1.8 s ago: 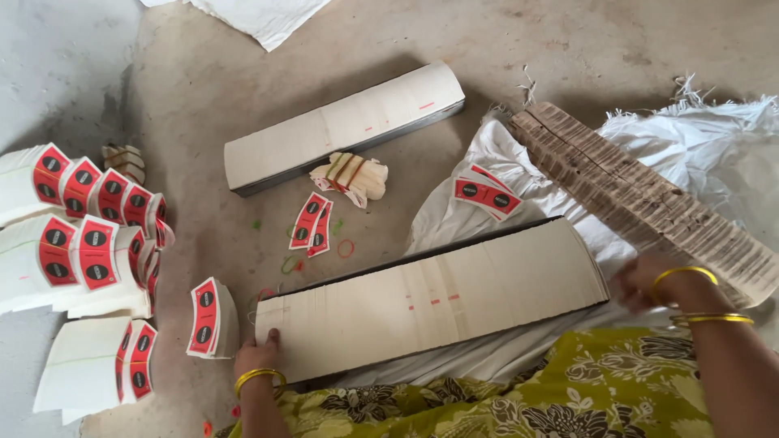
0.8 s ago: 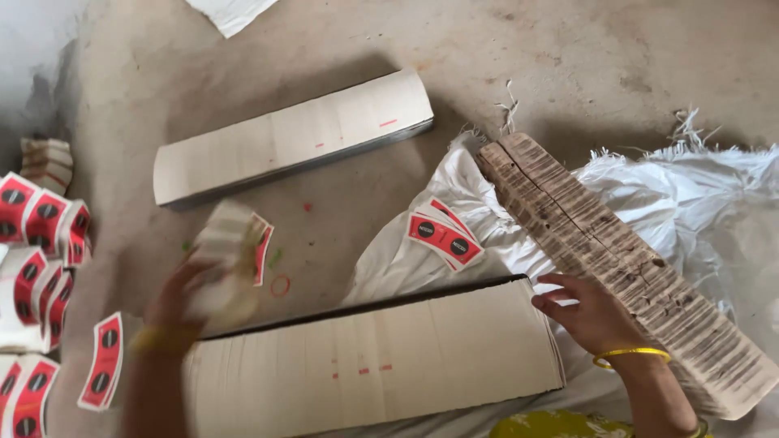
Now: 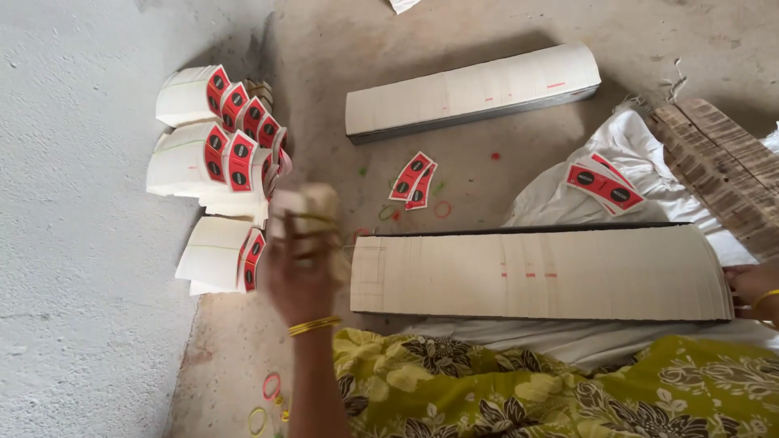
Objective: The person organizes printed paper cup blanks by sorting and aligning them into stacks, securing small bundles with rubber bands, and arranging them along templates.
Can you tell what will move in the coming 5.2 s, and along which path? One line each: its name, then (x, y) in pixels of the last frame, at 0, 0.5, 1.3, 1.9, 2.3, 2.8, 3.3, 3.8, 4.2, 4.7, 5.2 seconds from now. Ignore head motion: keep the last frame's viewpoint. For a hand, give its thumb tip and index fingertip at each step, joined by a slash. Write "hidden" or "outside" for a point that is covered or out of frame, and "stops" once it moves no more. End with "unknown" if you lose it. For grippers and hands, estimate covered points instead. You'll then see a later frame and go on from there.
rubber-banded bundle of cream paper strips: (307, 229) (298, 216) (354, 226) (388, 240) (389, 218) (432, 264) (448, 201) (505, 229) (559, 212) (623, 222) (738, 198)
left hand: (325, 241)/(289, 214) (318, 230)/(288, 214) (366, 241)/(350, 209) (395, 262)/(381, 224) (402, 237)/(386, 205) (428, 237)/(416, 205) (462, 230)/(442, 194) (511, 243)/(497, 206) (565, 242)/(554, 201) (620, 243)/(621, 202) (715, 226)/(731, 183)
right hand: (722, 268)/(713, 269) (705, 267)/(703, 273) (697, 275)/(696, 283) (693, 272)/(693, 283) (695, 268)/(692, 277) (696, 271)/(697, 280) (689, 264)/(687, 272) (685, 267)/(680, 273) (692, 263)/(687, 264) (698, 264)/(688, 263) (774, 223)/(760, 198)

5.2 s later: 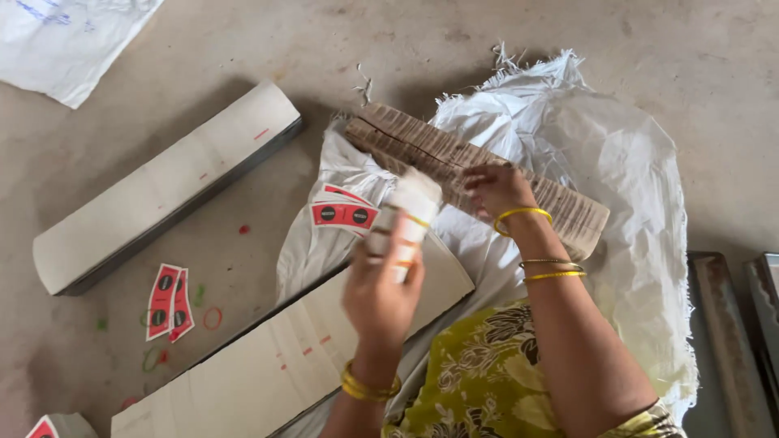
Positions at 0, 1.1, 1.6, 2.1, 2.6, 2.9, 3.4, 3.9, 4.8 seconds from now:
rubber-banded bundle of cream paper strips: (403, 226) (290, 246) (409, 220) (293, 237) stops
left hand: (411, 250)/(394, 212) (302, 242)/(268, 228) (405, 238)/(395, 218) (127, 418)/(124, 409) outside outside (208, 377)/(188, 355) (197, 373)/(201, 356) (342, 212)/(348, 201)
right hand: (481, 193)/(464, 176) (467, 235)/(464, 232) (478, 191)/(472, 191) (480, 254)/(469, 245) (472, 250)/(478, 249) (474, 254)/(478, 250) (474, 259)/(475, 251) (475, 248)/(476, 250) (462, 264)/(459, 261)

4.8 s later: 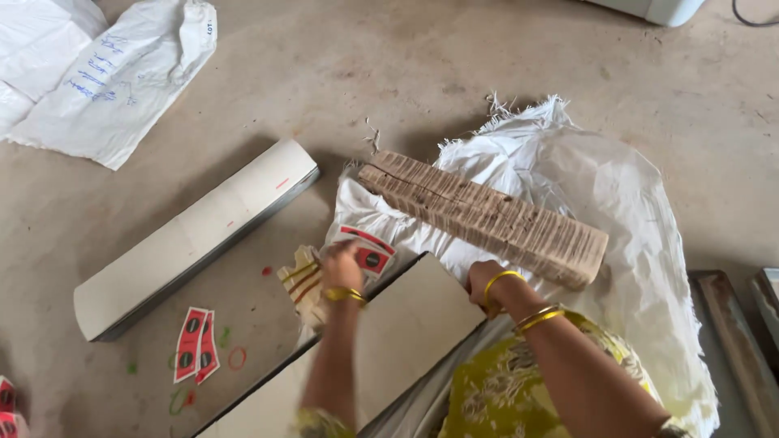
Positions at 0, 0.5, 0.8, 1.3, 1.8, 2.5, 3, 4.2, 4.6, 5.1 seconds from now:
thin stack of red cup blanks: (365, 258) (365, 258) (365, 258) (372, 243) (565, 410) outside outside (497, 372) (525, 383) outside
thin stack of red cup blanks: hidden hidden hidden hidden hidden hidden hidden (390, 262) (364, 251) (364, 251)
left hand: (356, 254)/(362, 243) (349, 246)/(361, 238) (350, 249)/(362, 236) (350, 248)/(361, 238) (511, 428)/(521, 404) outside outside (385, 242)/(389, 229) outside/(490, 404) outside
right hand: (476, 299)/(473, 297) (469, 292)/(476, 290) (475, 289)/(478, 289) (470, 290)/(475, 287) outside/(636, 369) outside outside (507, 376)/(487, 363) (533, 404)/(520, 377) outside

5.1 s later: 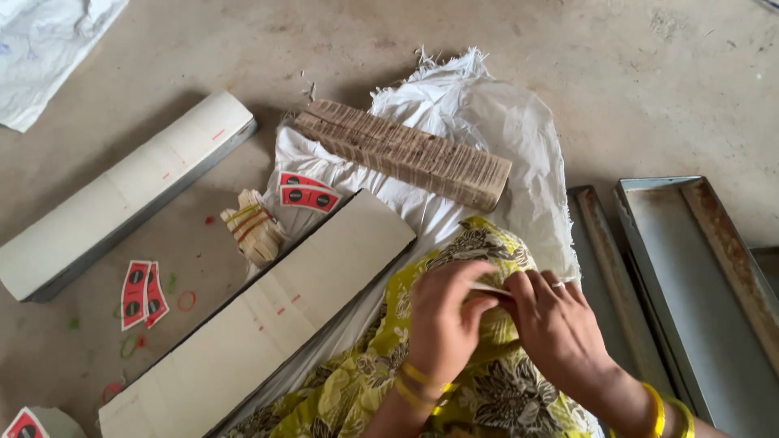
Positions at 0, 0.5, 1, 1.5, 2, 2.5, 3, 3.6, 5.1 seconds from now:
thin stack of red cup blanks: (497, 291) (495, 283) (490, 275) (396, 176) (383, 202) (381, 207) (381, 206) (383, 214) hidden
left hand: (482, 289)/(475, 264) (462, 295)/(454, 251) (469, 276)/(475, 250) (354, 191)/(334, 165) (374, 189)/(327, 158) (372, 188)/(324, 157) (371, 192)/(319, 160) (371, 199)/(318, 164) (299, 191)/(308, 177)
right hand: (504, 297)/(514, 288) (504, 298)/(505, 278) (506, 293)/(498, 268) (393, 162)/(405, 170) (377, 184)/(381, 182) (371, 193)/(372, 189) (380, 199)/(383, 198) (400, 219)/(409, 215) (388, 216)/(408, 228)

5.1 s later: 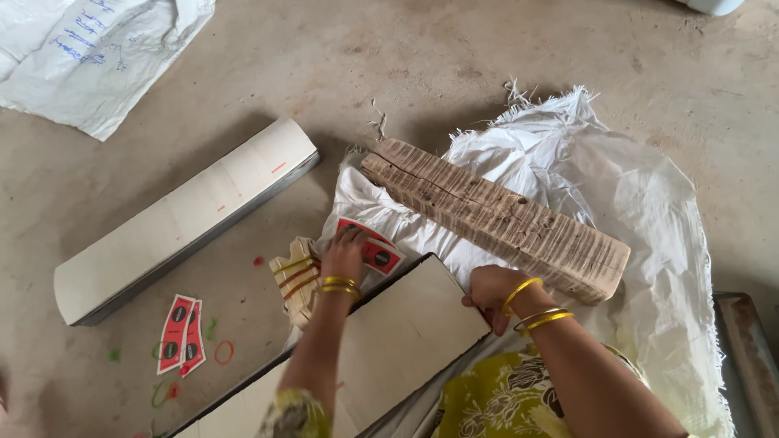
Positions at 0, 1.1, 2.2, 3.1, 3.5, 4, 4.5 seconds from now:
thin stack of red cup blanks: (369, 253) outside outside (463, 279) (463, 287) (464, 289) hidden
left hand: (356, 249)/(368, 232) outside (548, 389)/(579, 385) (451, 270)/(395, 232) (452, 270)/(395, 232) (448, 274)/(392, 233) (448, 279)/(389, 238)
right hand: (462, 301)/(488, 321) outside outside/(641, 421) (460, 264)/(463, 260) (450, 270)/(454, 264) (473, 287)/(474, 281) (481, 301)/(489, 294)

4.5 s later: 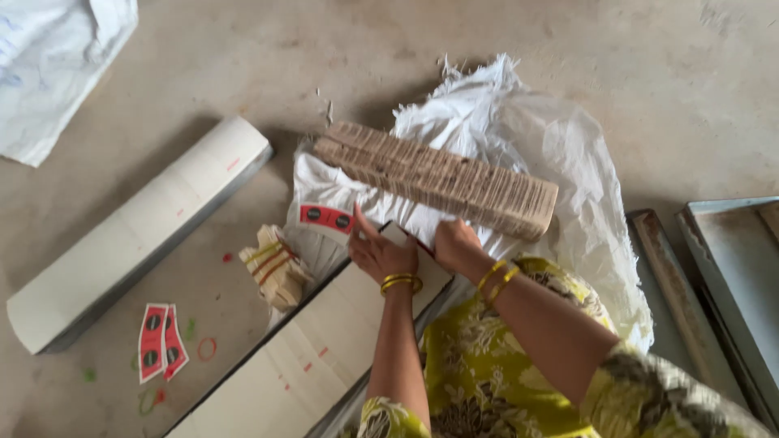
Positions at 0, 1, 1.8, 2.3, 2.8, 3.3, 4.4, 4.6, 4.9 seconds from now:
thin stack of red cup blanks: (327, 219) (327, 219) (327, 219) (327, 219) (327, 219) (327, 219) (340, 209) (404, 249) (654, 399)
left hand: (411, 239)/(352, 209) (393, 256)/(379, 241) (366, 271)/(361, 259) (331, 229)/(342, 205) (329, 229)/(336, 208) (328, 230)/(340, 201) (329, 218)/(337, 212) (382, 252)/(389, 244) (629, 389)/(628, 377)
right hand: (444, 258)/(450, 251) (441, 255)/(458, 249) (444, 273)/(450, 271) (435, 262)/(448, 253) (434, 256)/(439, 245) (435, 256)/(436, 241) (434, 252)/(435, 243) (475, 219)/(469, 205) (639, 398)/(635, 341)

